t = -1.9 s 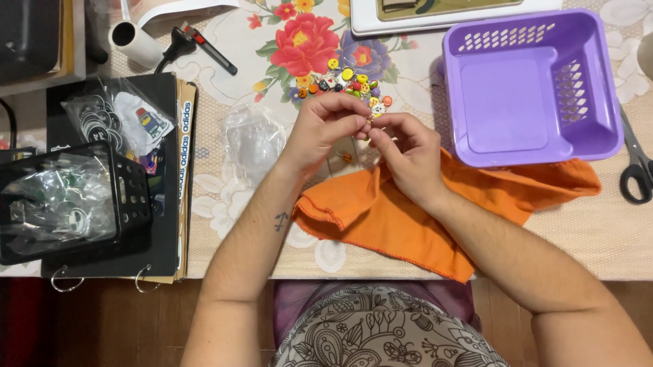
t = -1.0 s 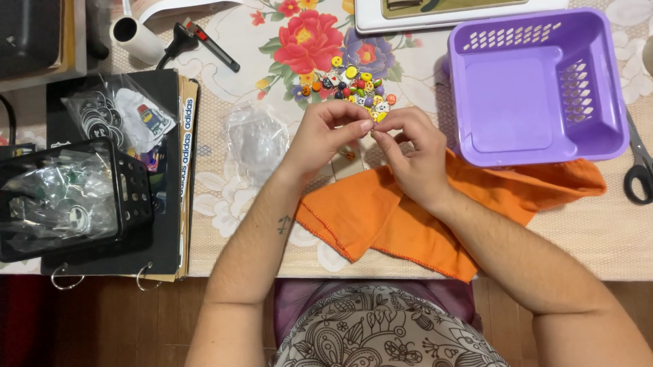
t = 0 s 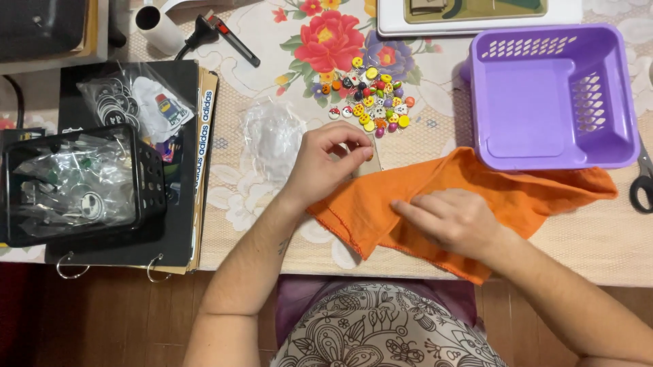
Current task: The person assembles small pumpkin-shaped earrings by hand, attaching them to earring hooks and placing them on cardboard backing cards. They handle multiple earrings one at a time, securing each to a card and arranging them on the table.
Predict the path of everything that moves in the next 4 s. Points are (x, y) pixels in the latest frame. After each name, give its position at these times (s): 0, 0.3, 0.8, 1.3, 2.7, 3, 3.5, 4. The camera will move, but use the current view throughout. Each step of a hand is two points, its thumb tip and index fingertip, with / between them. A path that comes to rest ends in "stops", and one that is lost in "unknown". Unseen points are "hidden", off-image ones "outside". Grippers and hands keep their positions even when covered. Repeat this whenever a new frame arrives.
orange cloth: (449, 199) (445, 222) stops
pumpkin earring: (375, 127) (380, 139) (388, 159) hidden hidden hidden hidden hidden
left hand: (371, 150)/(373, 145) (386, 165)/(391, 163) (386, 163)/(388, 155) (372, 154)/(381, 149) (380, 151)/(378, 149) (383, 152)/(382, 150) stops
right hand: (413, 210)/(400, 203) (399, 169)/(411, 157) (395, 163)/(399, 160) (396, 150)/(401, 151) (390, 151)/(393, 150) (390, 153)/(393, 151) (389, 152)/(392, 154) (393, 153)/(399, 155)

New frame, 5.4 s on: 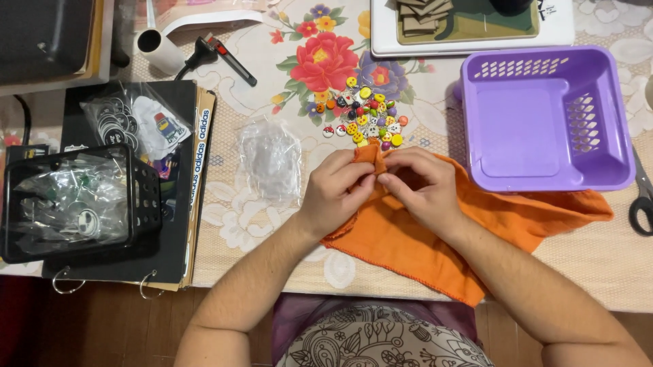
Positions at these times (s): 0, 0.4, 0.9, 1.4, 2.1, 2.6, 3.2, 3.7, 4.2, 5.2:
pumpkin earring: hidden hidden hidden (392, 163) hidden hidden hidden hidden (384, 160) (377, 177)
left hand: (374, 171)/(372, 170) (377, 176)/(377, 173) (371, 167)/(372, 166) (390, 227)/(390, 226) (376, 186)/(377, 187) (370, 185)/(371, 186) (380, 185)/(380, 178) (381, 190)/(380, 181) (402, 230)/(428, 225) (380, 179)/(383, 175)
right hand: (380, 172)/(384, 164) (383, 174)/(383, 172) (382, 166)/(385, 166) (400, 167)/(407, 168) (385, 186)/(383, 189) (386, 180)/(383, 174) (388, 175)/(389, 178) (383, 179)/(388, 181) (395, 177)/(400, 163) (384, 179)/(390, 173)

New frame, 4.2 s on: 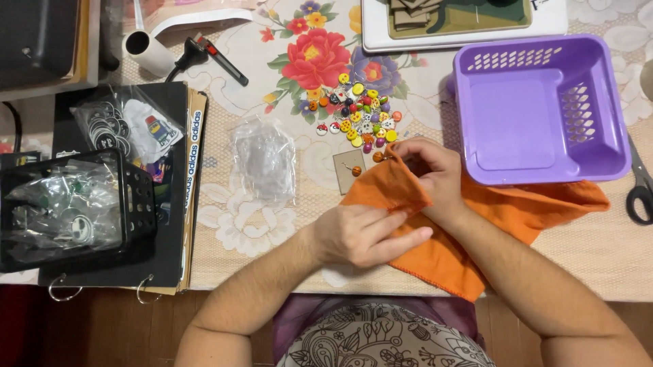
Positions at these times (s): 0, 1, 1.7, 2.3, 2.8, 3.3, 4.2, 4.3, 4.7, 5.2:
orange cloth: (444, 232) (436, 230) (436, 231) (437, 230) (451, 204) stops
pumpkin earring: (379, 157) (372, 174) (368, 170) (365, 167) (371, 172) (372, 172) (378, 173) stops
left hand: (397, 228)/(423, 222) (374, 176)/(378, 173) (374, 174)/(376, 177) (365, 167)/(366, 166) (364, 170)/(371, 175) (369, 168)/(369, 173) (381, 185)/(378, 194) (381, 186)/(377, 199) (384, 190)/(377, 206) (380, 183)/(370, 202)
right hand: (390, 174)/(395, 160) (379, 177)/(384, 170) (377, 175)/(385, 172) (378, 173)/(382, 168) (375, 180)/(373, 178) (377, 184)/(372, 172) (380, 181)/(374, 173) stops

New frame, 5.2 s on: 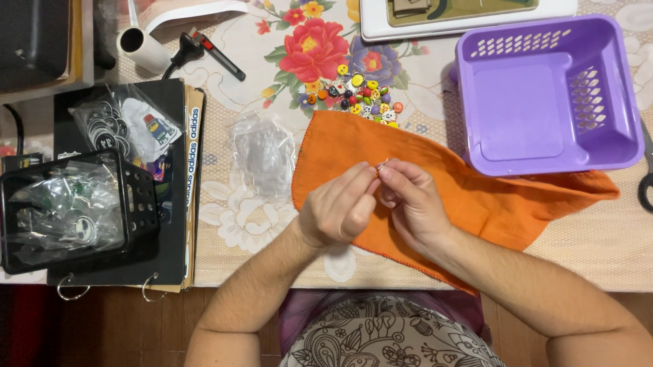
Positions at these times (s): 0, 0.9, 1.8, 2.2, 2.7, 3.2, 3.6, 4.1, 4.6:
orange cloth: (454, 198) (458, 203) (441, 211) (408, 244) stops
pumpkin earring: (380, 168) (387, 165) (385, 156) (379, 158) (367, 158) (385, 148) (420, 106) stops
pumpkin earring: hidden hidden hidden (355, 165) (353, 170) (342, 142) (345, 145) (355, 155) (358, 152)
cardboard backing card: (343, 158) (343, 158) (343, 158) (343, 158) (346, 168) (339, 141) hidden hidden hidden
left hand: (379, 178)/(369, 198) (333, 145)/(313, 117) (363, 182)/(361, 181) (335, 155)/(335, 143) (339, 167)/(334, 149) (338, 118)/(340, 108) (352, 92)/(354, 85) (361, 108)/(365, 104) (359, 110)/(363, 109)
right hand: (382, 171)/(378, 168) (397, 162)/(399, 158) (392, 153)/(394, 152) (379, 157)/(383, 153) (371, 155)/(373, 151) (387, 147)/(397, 140) (426, 103)/(438, 114) (419, 108)/(432, 115) (421, 100)/(432, 111)

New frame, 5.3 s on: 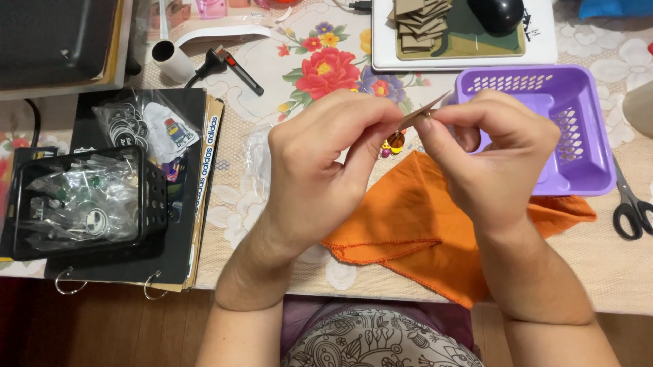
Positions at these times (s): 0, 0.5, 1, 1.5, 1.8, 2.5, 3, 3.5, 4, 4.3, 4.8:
orange cloth: (434, 224) (434, 224) (434, 224) (434, 224) (434, 224) (434, 224) (434, 224) (417, 215) (417, 214) (409, 217) (404, 216)
pumpkin earring: (423, 118) (422, 130) (421, 142) (414, 145) (412, 145) (377, 189) (386, 190) (360, 168) (360, 168) (359, 165) (366, 167)
pumpkin earring: (396, 141) (401, 142) (397, 141) (391, 145) (392, 145) (360, 187) (372, 190) (345, 173) (338, 176) (339, 175) (353, 171)
cardboard backing card: (420, 113) (429, 111) (415, 126) (408, 128) (407, 128) (371, 178) (375, 178) (339, 160) (336, 161) (337, 161) (347, 158)
left hand: (389, 117)/(397, 123) (386, 124)/(406, 123) (393, 106)/(397, 100) (392, 102)/(395, 90) (393, 104)/(394, 91) (352, 154)/(351, 149) (364, 168)/(363, 172) (335, 151)/(333, 162) (333, 152)/(330, 163) (333, 152)/(330, 162) (346, 162)/(345, 169)
right hand: (423, 109)/(432, 127) (423, 114)/(432, 127) (439, 108)/(453, 101) (430, 100)/(433, 101) (431, 100)/(436, 101) (389, 168)/(390, 165) (392, 162)/(391, 160) (424, 229)/(431, 233) (417, 231)/(420, 225) (417, 200)/(410, 194) (375, 168)/(373, 154)

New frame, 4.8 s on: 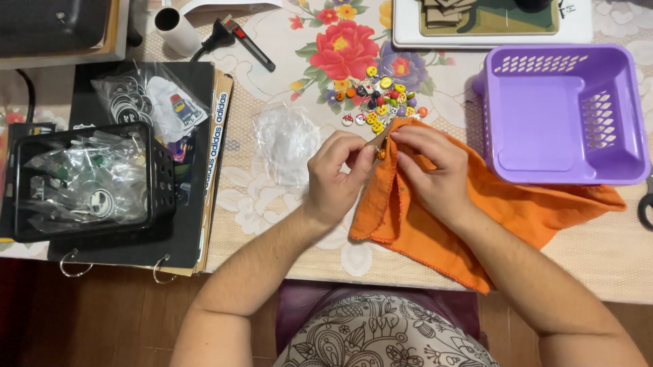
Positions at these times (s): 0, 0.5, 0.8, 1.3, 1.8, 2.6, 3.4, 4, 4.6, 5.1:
orange cloth: (464, 204) (474, 205) (476, 205) (482, 206) (480, 202) (481, 203) (466, 197) (486, 194) stops
pumpkin earring: (390, 150) (395, 152) (392, 154) (391, 139) hidden hidden (376, 132) (383, 140) (391, 145) (397, 150)
pumpkin earring: (381, 154) (379, 153) (378, 153) (377, 152) (379, 154) (380, 154) (364, 143) (369, 153) (377, 158) (383, 162)
cardboard backing card: (380, 140) (385, 142) (384, 142) (374, 138) (379, 135) (379, 136) (363, 129) (370, 135) (379, 144) (383, 145)
left hand: (369, 144)/(367, 153) (376, 148)/(373, 155) (372, 146)/(372, 154) (360, 137)/(358, 145) (369, 142)/(367, 150) (371, 142)/(369, 150) (348, 130)/(346, 139) (354, 137)/(350, 145) (364, 147)/(362, 154) (364, 145)/(364, 152)
right hand: (396, 152)/(396, 136) (401, 151)/(397, 143) (408, 145)/(397, 143) (411, 145)/(415, 154) (381, 159)/(387, 148) (385, 154)/(385, 150) (424, 241)/(454, 242) (450, 226)/(434, 215) (399, 171)/(389, 157) (406, 174)/(395, 172)

